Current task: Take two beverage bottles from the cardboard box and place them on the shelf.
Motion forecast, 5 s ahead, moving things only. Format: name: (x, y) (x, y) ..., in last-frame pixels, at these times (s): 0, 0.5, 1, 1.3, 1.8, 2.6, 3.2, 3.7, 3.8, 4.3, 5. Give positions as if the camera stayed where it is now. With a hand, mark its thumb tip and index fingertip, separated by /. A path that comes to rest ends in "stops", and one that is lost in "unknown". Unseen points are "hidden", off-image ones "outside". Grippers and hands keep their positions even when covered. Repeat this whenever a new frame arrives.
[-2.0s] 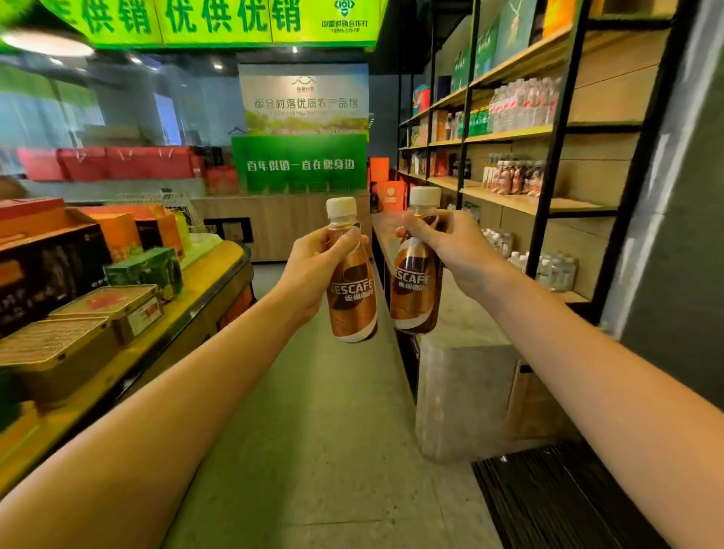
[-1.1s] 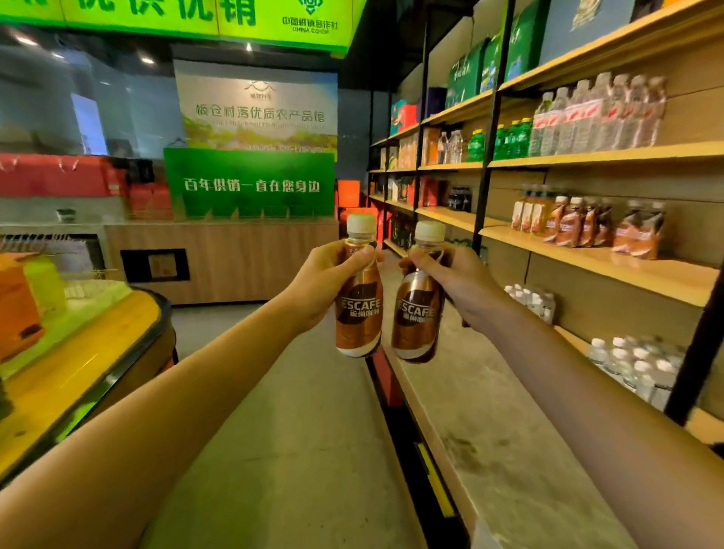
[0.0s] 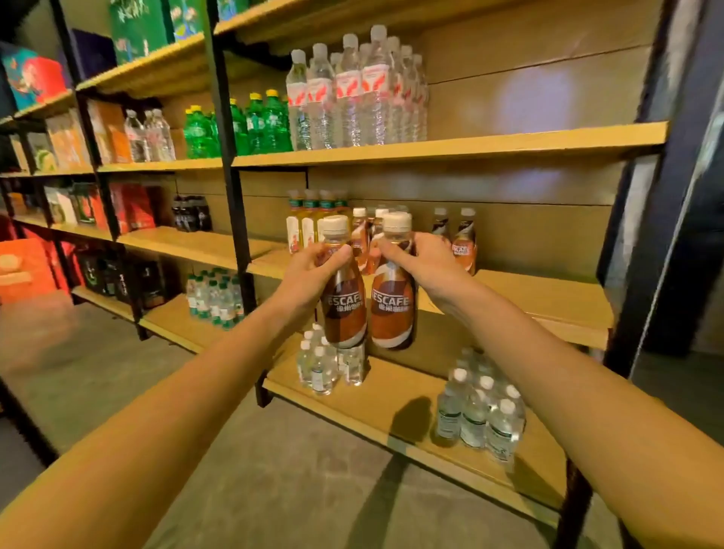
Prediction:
Nescafe coffee bottle: (343, 289) (388, 253) (413, 252) (420, 252) (424, 249) (433, 250) (429, 245) (422, 244) (422, 244) hidden hidden
Nescafe coffee bottle: (394, 286) (409, 250) (432, 248) (438, 249) (442, 247) (446, 246) (446, 244) (447, 247) (447, 247) hidden hidden
left hand: (352, 247)/(355, 248) (398, 226)/(402, 227) (422, 230)/(426, 228) (429, 230)/(432, 225) (431, 269)/(419, 248) (437, 268)/(431, 254) (435, 265)/(411, 244) (534, 341)/(546, 292) (598, 386)/(621, 327) unknown
right hand: (373, 241)/(375, 246) (414, 225)/(413, 226) (440, 228)/(445, 228) (442, 230)/(451, 227) (434, 268)/(463, 251) (439, 265)/(462, 253) (443, 266)/(488, 254) (548, 335)/(595, 319) (625, 387)/(696, 372) unknown

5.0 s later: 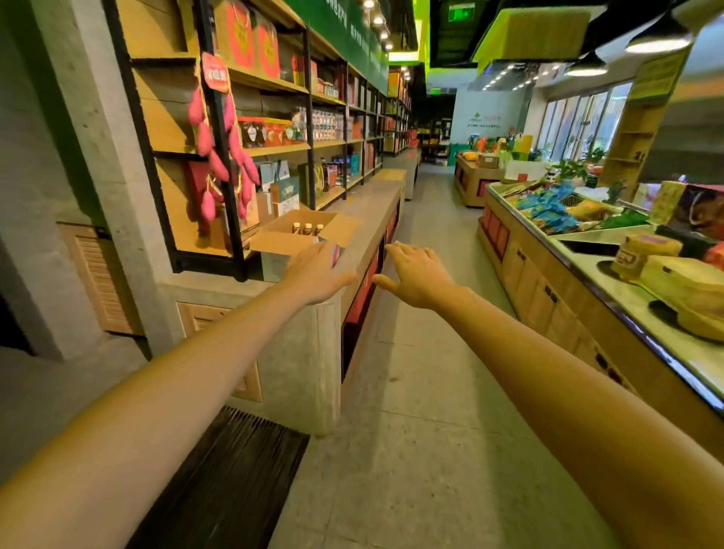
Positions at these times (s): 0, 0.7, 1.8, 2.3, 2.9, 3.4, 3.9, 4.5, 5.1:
Nescafe coffee bottle: hidden hidden (303, 263) (303, 263) (302, 262) (298, 249) (297, 202) (316, 188) (423, 228)
Nescafe coffee bottle: hidden hidden (307, 250) (307, 250) (307, 250) (299, 239) (294, 194) (310, 173) (380, 210)
left hand: (360, 275)/(340, 256) (355, 217)/(342, 206) (309, 229)/(291, 220) (312, 245)/(291, 237) (303, 252)/(288, 249) (303, 239)/(292, 237) (297, 194)/(291, 188) (311, 170)/(307, 170) (413, 191)/(410, 192)
right hand: (370, 275)/(386, 242) (364, 216)/(369, 201) (307, 229)/(297, 224) (311, 241)/(294, 240) (313, 253)/(298, 253) (303, 241)/(291, 241) (296, 198)/(286, 195) (308, 172)/(304, 167) (391, 197)/(378, 197)

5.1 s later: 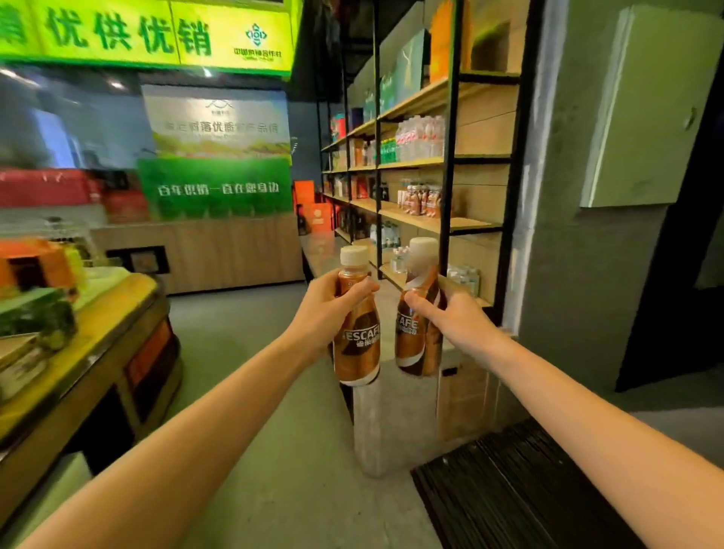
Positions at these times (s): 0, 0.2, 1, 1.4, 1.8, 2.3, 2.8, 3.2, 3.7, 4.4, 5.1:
Nescafe coffee bottle: (356, 320) (304, 289) (283, 229) (299, 219) (331, 215) (374, 203) (405, 198) (414, 203) (418, 203) (425, 205) (428, 205)
Nescafe coffee bottle: (420, 311) (354, 283) (310, 229) (318, 218) (346, 212) (386, 201) (410, 198) (419, 204) (421, 203) (430, 205) (432, 205)
left hand: (376, 282)/(376, 279) (317, 257)/(317, 255) (287, 212)/(287, 212) (304, 206)/(305, 206) (335, 203)/(337, 203) (378, 194)/(381, 193) (408, 187)/(413, 184) (418, 195)/(422, 192) (418, 200)/(424, 193) (421, 214)/(424, 208) (424, 213)/(428, 207)
right hand: (403, 290)/(403, 275) (341, 267)/(343, 261) (305, 222)/(306, 219) (315, 213)/(316, 210) (344, 207)/(347, 206) (384, 197)/(388, 194) (411, 193)/(414, 191) (420, 198)/(425, 196) (419, 203)/(430, 198) (424, 213)/(435, 209) (425, 211)/(437, 210)

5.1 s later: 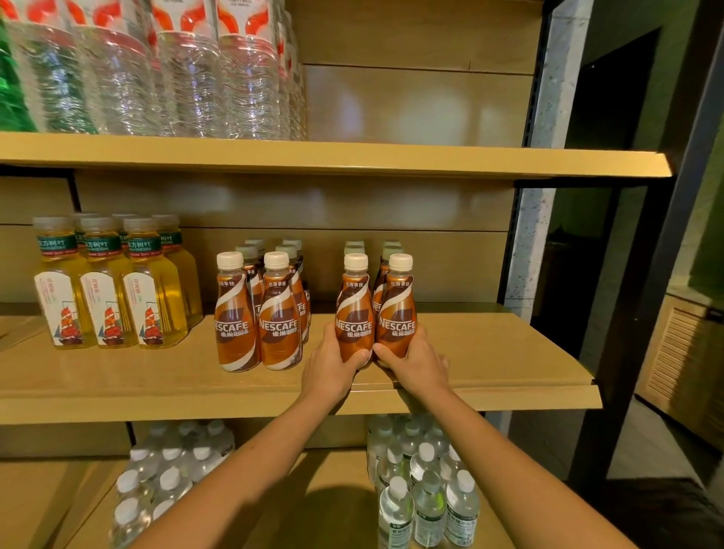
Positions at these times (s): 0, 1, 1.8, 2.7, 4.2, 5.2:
left hand: (368, 348)/(343, 318) (381, 354)/(331, 308) outside unknown
right hand: (376, 340)/(407, 322) (384, 347)/(438, 315) outside unknown

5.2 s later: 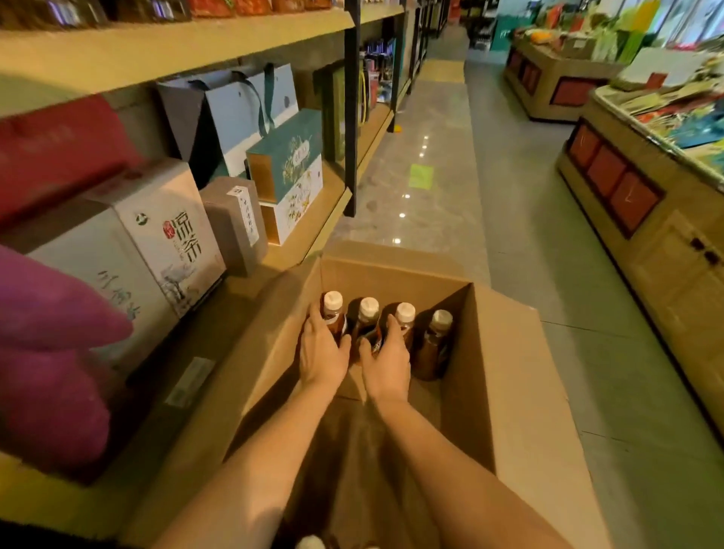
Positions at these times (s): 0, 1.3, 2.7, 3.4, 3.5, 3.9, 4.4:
Nescafe coffee bottle: (333, 318) (336, 319) outside hidden hidden hidden hidden
Nescafe coffee bottle: (366, 326) (370, 322) (583, 423) hidden hidden hidden hidden
left hand: (347, 334)/(310, 298) (351, 317)/(340, 311) unknown
right hand: (365, 339)/(392, 310) (357, 318)/(368, 314) (589, 381)/(542, 334) unknown

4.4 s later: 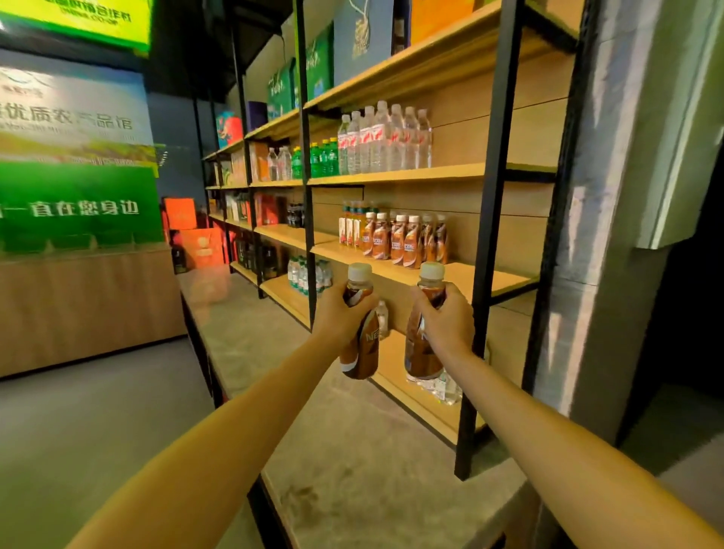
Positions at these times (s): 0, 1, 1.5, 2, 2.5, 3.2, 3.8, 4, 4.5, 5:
Nescafe coffee bottle: (359, 325) (397, 248) (427, 247) (436, 247) (443, 251) (461, 250) (466, 248) (458, 246) (458, 246) hidden
Nescafe coffee bottle: (425, 325) (428, 252) (450, 252) (458, 253) (459, 253) (476, 252) (482, 251) (469, 247) (469, 247) hidden
left hand: (376, 292)/(369, 290) (404, 230)/(407, 227) (434, 231)/(439, 230) (438, 261)/(435, 245) (437, 271)/(443, 258) (458, 269)/(457, 263) (464, 267)/(457, 252) (455, 267)/(453, 252) (429, 280)/(443, 265) (459, 380)/(520, 361)
right hand: (413, 284)/(424, 292) (426, 226)/(434, 235) (448, 229)/(461, 234) (447, 258)/(472, 251) (444, 268)/(467, 261) (461, 267)/(480, 263) (464, 267)/(495, 266) (454, 264)/(482, 259) (441, 286)/(472, 271) (491, 428)/(571, 446)

